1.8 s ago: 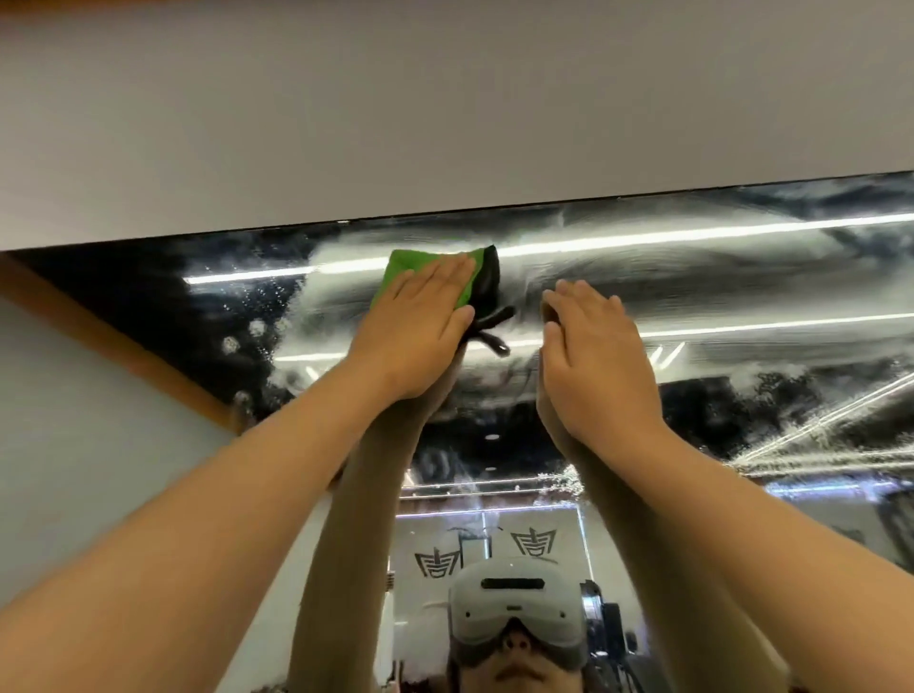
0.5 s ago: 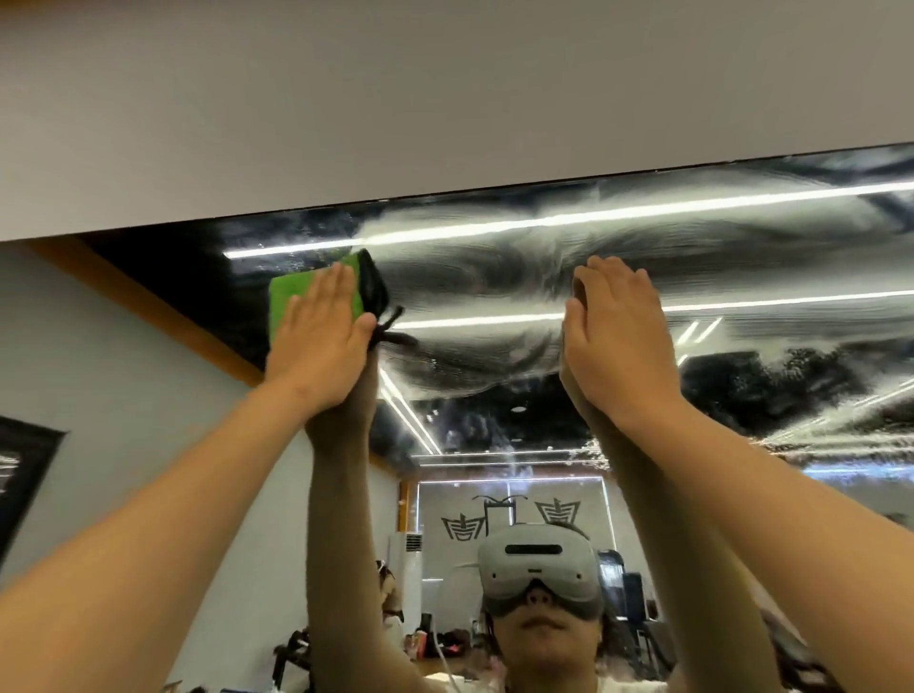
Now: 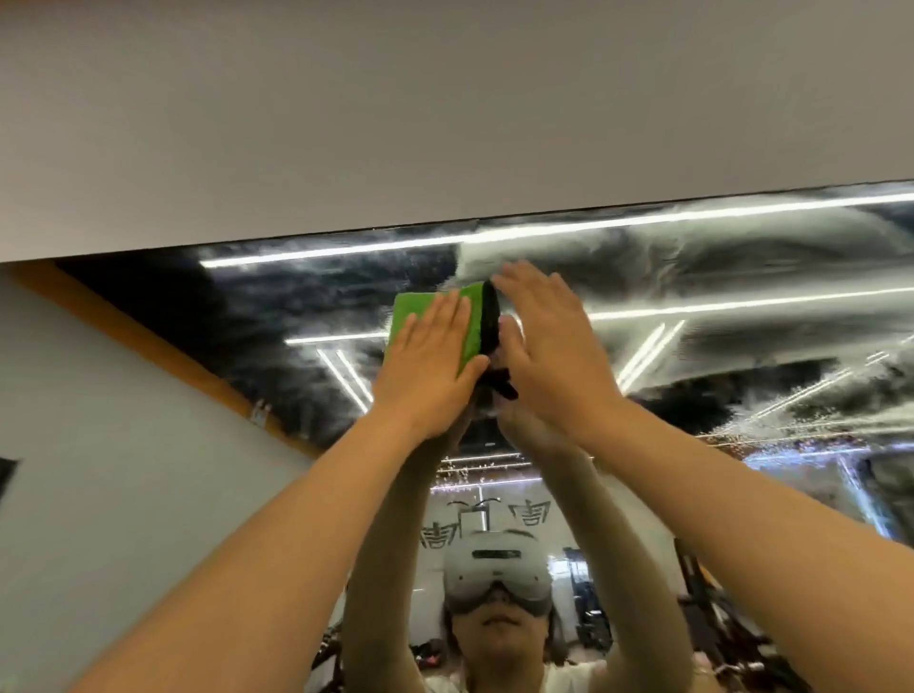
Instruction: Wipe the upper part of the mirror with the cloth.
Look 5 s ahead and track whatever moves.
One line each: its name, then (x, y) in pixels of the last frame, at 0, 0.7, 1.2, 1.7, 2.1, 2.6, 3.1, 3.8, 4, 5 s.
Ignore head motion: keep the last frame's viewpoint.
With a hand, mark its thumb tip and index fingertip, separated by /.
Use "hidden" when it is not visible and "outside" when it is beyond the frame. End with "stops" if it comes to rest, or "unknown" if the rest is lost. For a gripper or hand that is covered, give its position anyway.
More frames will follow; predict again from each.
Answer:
green cloth with black trim: (444, 327) (440, 324) (376, 307) (460, 273) (426, 274) (369, 262) (498, 235) (311, 276) (369, 270) (357, 318)
left hand: (482, 349)/(462, 288) (306, 366)/(292, 325) (314, 373)/(288, 321) (317, 376)/(292, 327) (319, 374)/(290, 327) (318, 376)/(290, 329) (314, 378)/(290, 328) (318, 370)/(294, 329) (315, 375)/(288, 330) (250, 401)/(243, 350)
right hand: (505, 311)/(495, 276) (385, 331)/(409, 278) (338, 306)/(346, 261) (422, 266)/(436, 225) (397, 267)/(393, 234) (335, 257)/(337, 222) (468, 222)/(471, 193) (268, 279)/(267, 246) (339, 270)/(331, 235) (320, 316)/(318, 278)

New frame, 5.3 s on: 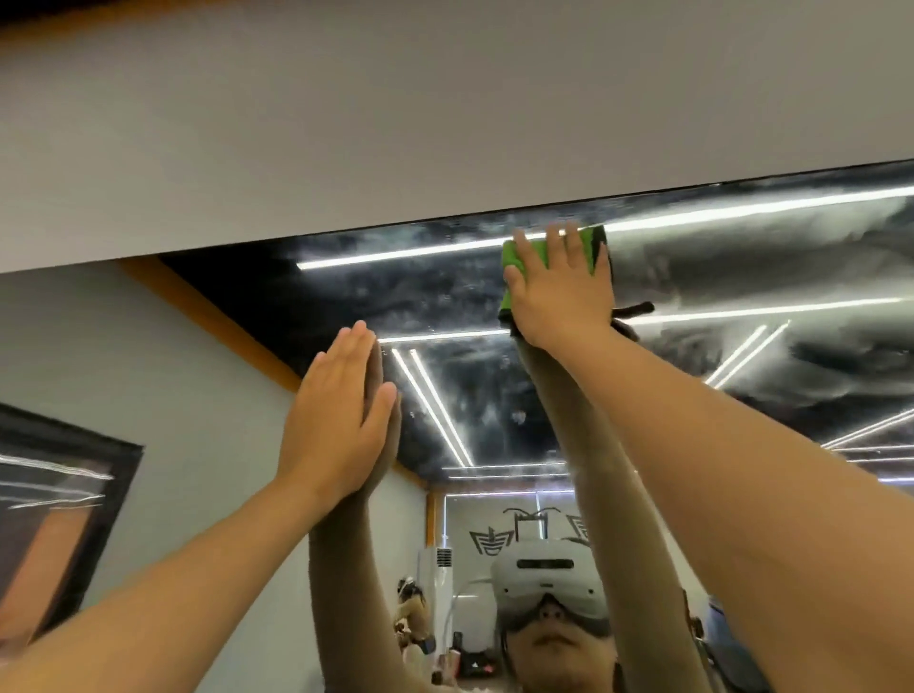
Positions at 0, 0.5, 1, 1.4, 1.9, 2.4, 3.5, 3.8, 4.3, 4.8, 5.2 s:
green cloth with black trim: (556, 273) (527, 288) (544, 309) (447, 293) (500, 250) (549, 252) (708, 231) (519, 247) (419, 290) (427, 268) (526, 276)
right hand: (517, 262)/(524, 221) (494, 272)/(497, 234) (508, 297)/(518, 255) (411, 285)/(412, 249) (469, 240)/(470, 207) (515, 239)/(525, 204) (673, 213)/(693, 183) (485, 233)/(496, 197) (388, 288)/(381, 254) (392, 263)/(395, 228) (496, 272)/(489, 234)

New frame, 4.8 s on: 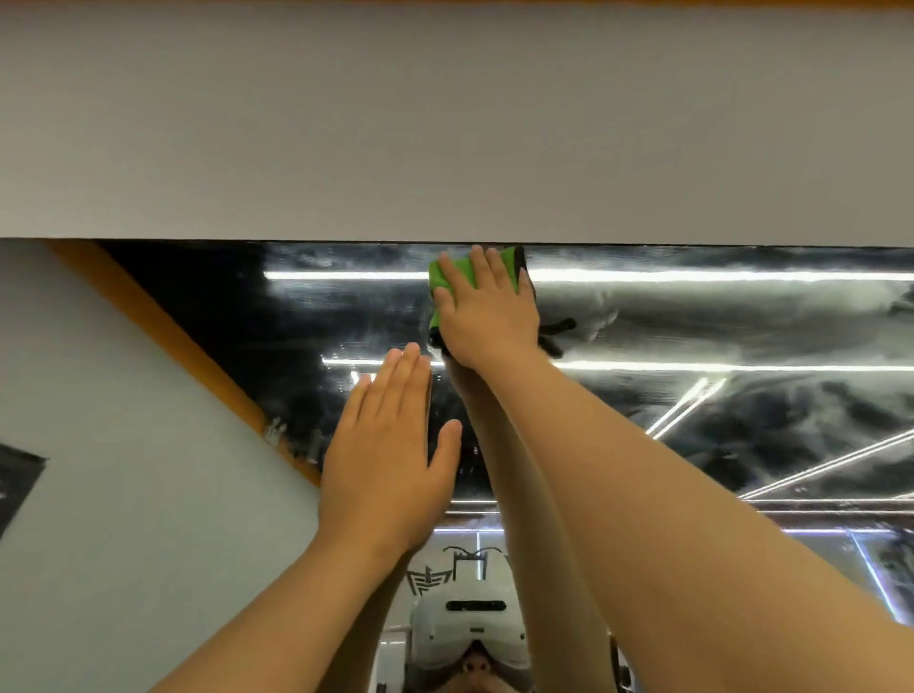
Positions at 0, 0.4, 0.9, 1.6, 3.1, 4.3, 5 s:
green cloth with black trim: (478, 291) (585, 312) (697, 361) (448, 340) (347, 294) (399, 274) (417, 296)
left hand: (456, 417)/(421, 340) (456, 418)/(423, 347) (458, 418)/(423, 350) (310, 386)/(295, 323) (244, 372)/(235, 306) (234, 374)/(227, 305) (251, 371)/(230, 309)
right hand: (445, 282)/(447, 246) (559, 304)/(548, 265) (659, 347)/(665, 301) (405, 332)/(415, 285) (308, 284)/(316, 245) (359, 258)/(375, 226) (391, 286)/(388, 251)

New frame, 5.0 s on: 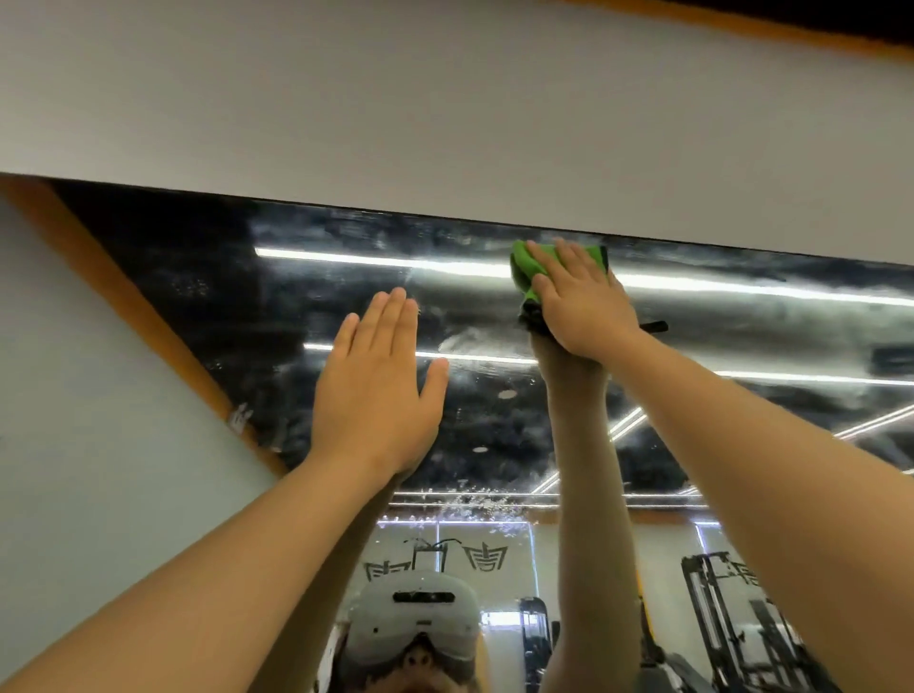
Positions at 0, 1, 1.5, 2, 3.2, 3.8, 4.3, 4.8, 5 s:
green cloth with black trim: (561, 283) (409, 244) (520, 245) (475, 243) (348, 241) (454, 258) (295, 270) (435, 285) (500, 285)
left hand: (438, 347)/(404, 282) (313, 321)/(299, 264) (312, 320)/(302, 257) (310, 325)/(301, 262) (181, 318)/(178, 254) (185, 313)/(175, 253) (196, 317)/(178, 250) (173, 322)/(182, 258) (182, 325)/(180, 258)
right hand: (540, 270)/(529, 236) (369, 229)/(385, 194) (494, 228)/(500, 199) (437, 225)/(449, 193) (291, 230)/(319, 193) (417, 247)/(434, 216) (245, 258)/(270, 215) (402, 277)/(409, 239) (467, 275)/(476, 239)

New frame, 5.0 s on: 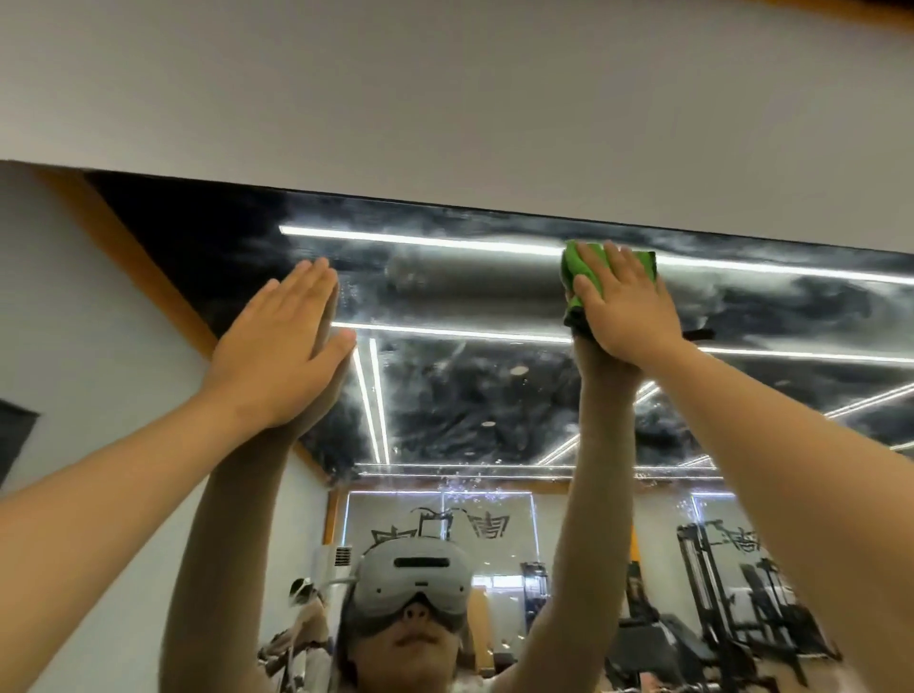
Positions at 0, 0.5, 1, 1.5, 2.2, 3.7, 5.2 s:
green cloth with black trim: (610, 284) (634, 298) (301, 251) (472, 256) (442, 226) (480, 277) (342, 253)
left hand: (350, 327)/(328, 262) (349, 326)/(334, 254) (225, 311)/(205, 248) (222, 318)/(203, 247) (214, 325)/(210, 252) (225, 319)/(206, 253) (52, 314)/(65, 249)
right hand: (581, 276)/(583, 240) (599, 288)/(618, 254) (255, 246)/(264, 205) (434, 245)/(455, 211) (399, 216)/(420, 184) (435, 272)/(460, 227) (298, 245)/(321, 202)

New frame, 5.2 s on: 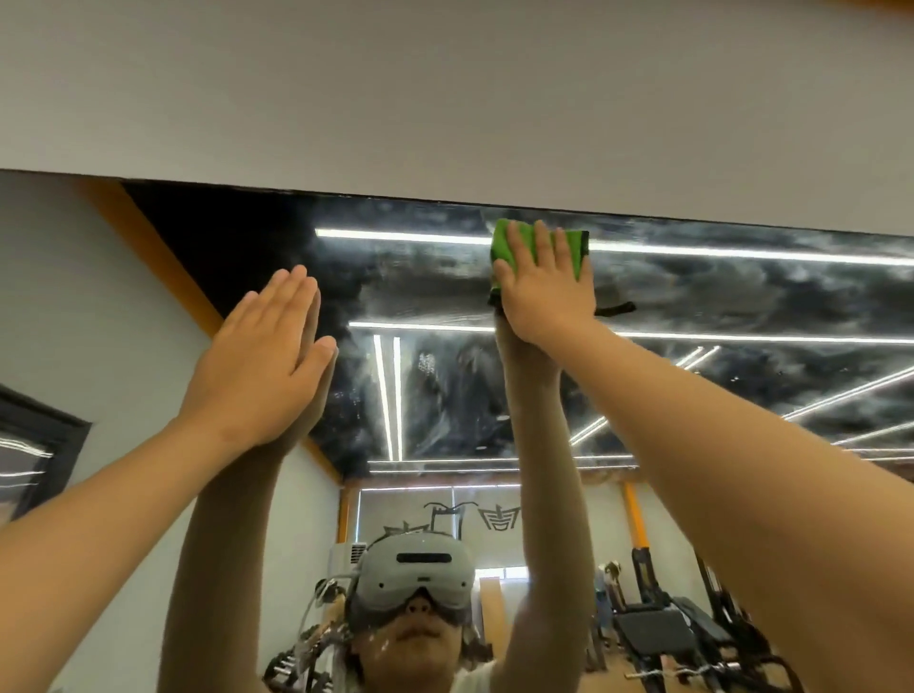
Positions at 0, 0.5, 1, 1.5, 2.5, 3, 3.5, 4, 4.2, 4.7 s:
green cloth with black trim: (540, 264) (489, 271) (496, 260) (372, 239) (493, 228) (359, 222) (532, 234) (337, 217) (408, 234) (376, 219)
left hand: (327, 331)/(309, 269) (329, 329)/(304, 263) (323, 324)/(299, 261) (327, 326)/(302, 260) (322, 321)/(303, 261) (318, 322)/(303, 258) (308, 334)/(306, 257) (311, 325)/(304, 258) (309, 314)/(298, 249) (178, 281)/(151, 219)
right hand: (504, 259)/(515, 216) (455, 269)/(472, 228) (467, 259)/(475, 218) (349, 235)/(349, 198) (464, 224)/(471, 190) (314, 223)/(333, 181) (495, 228)/(515, 193) (295, 220)/(303, 177) (380, 237)/(381, 192) (336, 208)/(348, 171)

